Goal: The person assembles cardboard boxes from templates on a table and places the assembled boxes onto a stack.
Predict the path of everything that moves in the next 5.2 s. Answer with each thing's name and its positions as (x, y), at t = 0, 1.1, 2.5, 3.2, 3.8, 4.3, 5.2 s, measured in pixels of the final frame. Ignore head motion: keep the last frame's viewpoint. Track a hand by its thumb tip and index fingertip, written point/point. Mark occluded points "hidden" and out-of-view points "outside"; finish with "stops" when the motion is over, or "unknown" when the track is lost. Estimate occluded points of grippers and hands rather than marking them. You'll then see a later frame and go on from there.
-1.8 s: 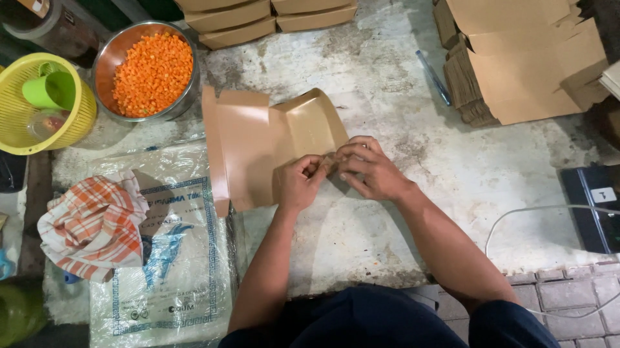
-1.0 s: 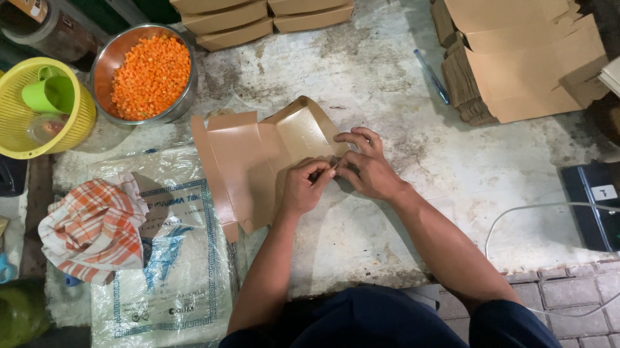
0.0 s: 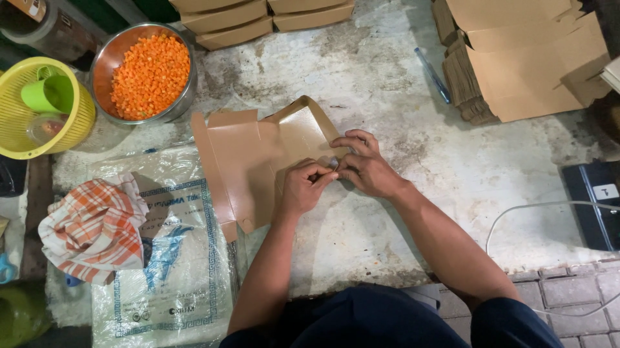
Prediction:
left hand: (337, 171)/(333, 174) (333, 171)/(341, 164) (332, 166)/(332, 169) (331, 174)/(332, 173) (330, 169)/(331, 172) (332, 168)/(331, 171) (337, 173)/(336, 173)

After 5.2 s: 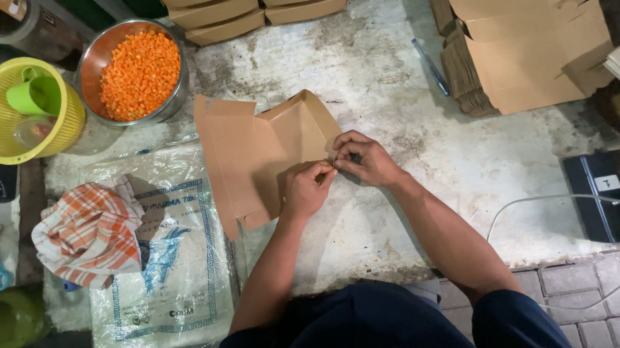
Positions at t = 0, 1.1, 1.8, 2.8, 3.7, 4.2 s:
left hand: (335, 168)/(334, 168) (332, 172)/(334, 165) (332, 171)/(332, 161) (331, 173)/(325, 169) (321, 160)/(308, 162) (323, 162)/(317, 161)
right hand: (335, 163)/(340, 162) (334, 165)/(337, 164) (334, 170)/(341, 167) (337, 171)/(334, 175) (341, 156)/(343, 146) (335, 158)/(339, 145)

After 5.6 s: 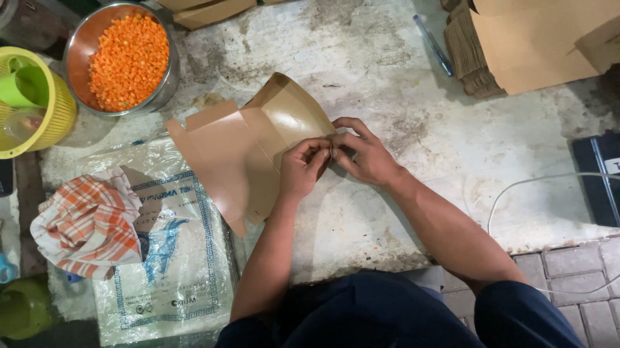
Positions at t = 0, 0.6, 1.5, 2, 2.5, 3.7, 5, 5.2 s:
right hand: (333, 148)/(331, 142) (337, 152)/(343, 152) (336, 153)/(338, 148) (336, 150)/(337, 150) (335, 149)/(339, 148) (340, 152)/(344, 154) stops

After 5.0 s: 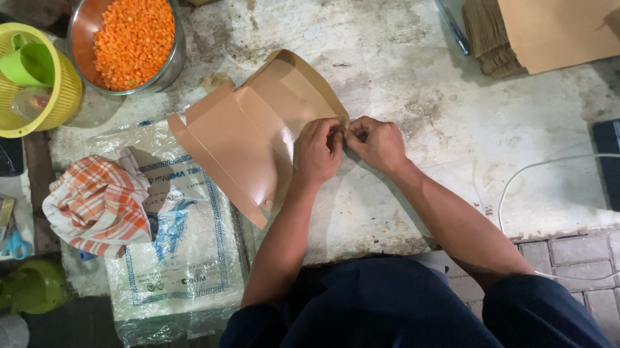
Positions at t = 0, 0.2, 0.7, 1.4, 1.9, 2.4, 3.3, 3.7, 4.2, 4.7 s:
partly folded brown cardboard box: (262, 130) (261, 129) (258, 129) (258, 129) (260, 126) (267, 117) (265, 118) (265, 119) (264, 120) (266, 100)
left hand: (340, 130)/(340, 126) (339, 127)/(340, 126) (334, 128)/(336, 129) (332, 127)/(334, 123) (334, 124)/(340, 125) (330, 127)/(333, 126) (347, 140)/(336, 128) (328, 123)/(327, 123) (324, 133)/(328, 122) (321, 129)/(329, 125)
right hand: (348, 133)/(353, 133) (347, 136)/(354, 134) (347, 136)/(354, 138) (344, 136)/(346, 124) (345, 135)/(345, 115) (339, 132)/(343, 104) (342, 128)/(344, 112) (342, 131)/(346, 108) (343, 131)/(344, 109) (340, 130)/(343, 102)

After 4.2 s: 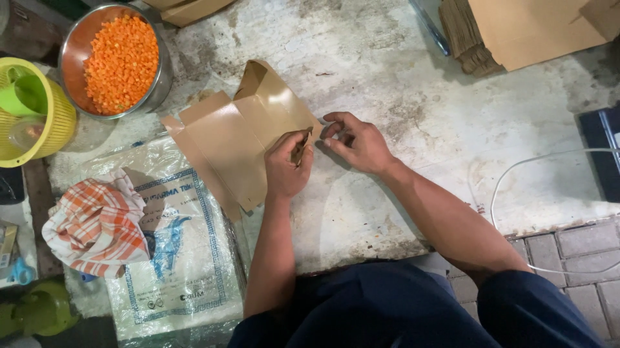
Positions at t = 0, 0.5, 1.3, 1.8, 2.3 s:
partly folded brown cardboard box: (246, 136) (246, 117) (253, 105) (253, 110) (270, 106)
left hand: (307, 144)/(310, 134) (303, 141)/(311, 136) (290, 144)/(294, 136) (307, 146)/(312, 146) (280, 144)/(268, 136)
right hand: (326, 141)/(326, 120) (321, 141)/(321, 114) (325, 137)/(330, 129) (318, 146)/(317, 134) (352, 109)/(349, 101)

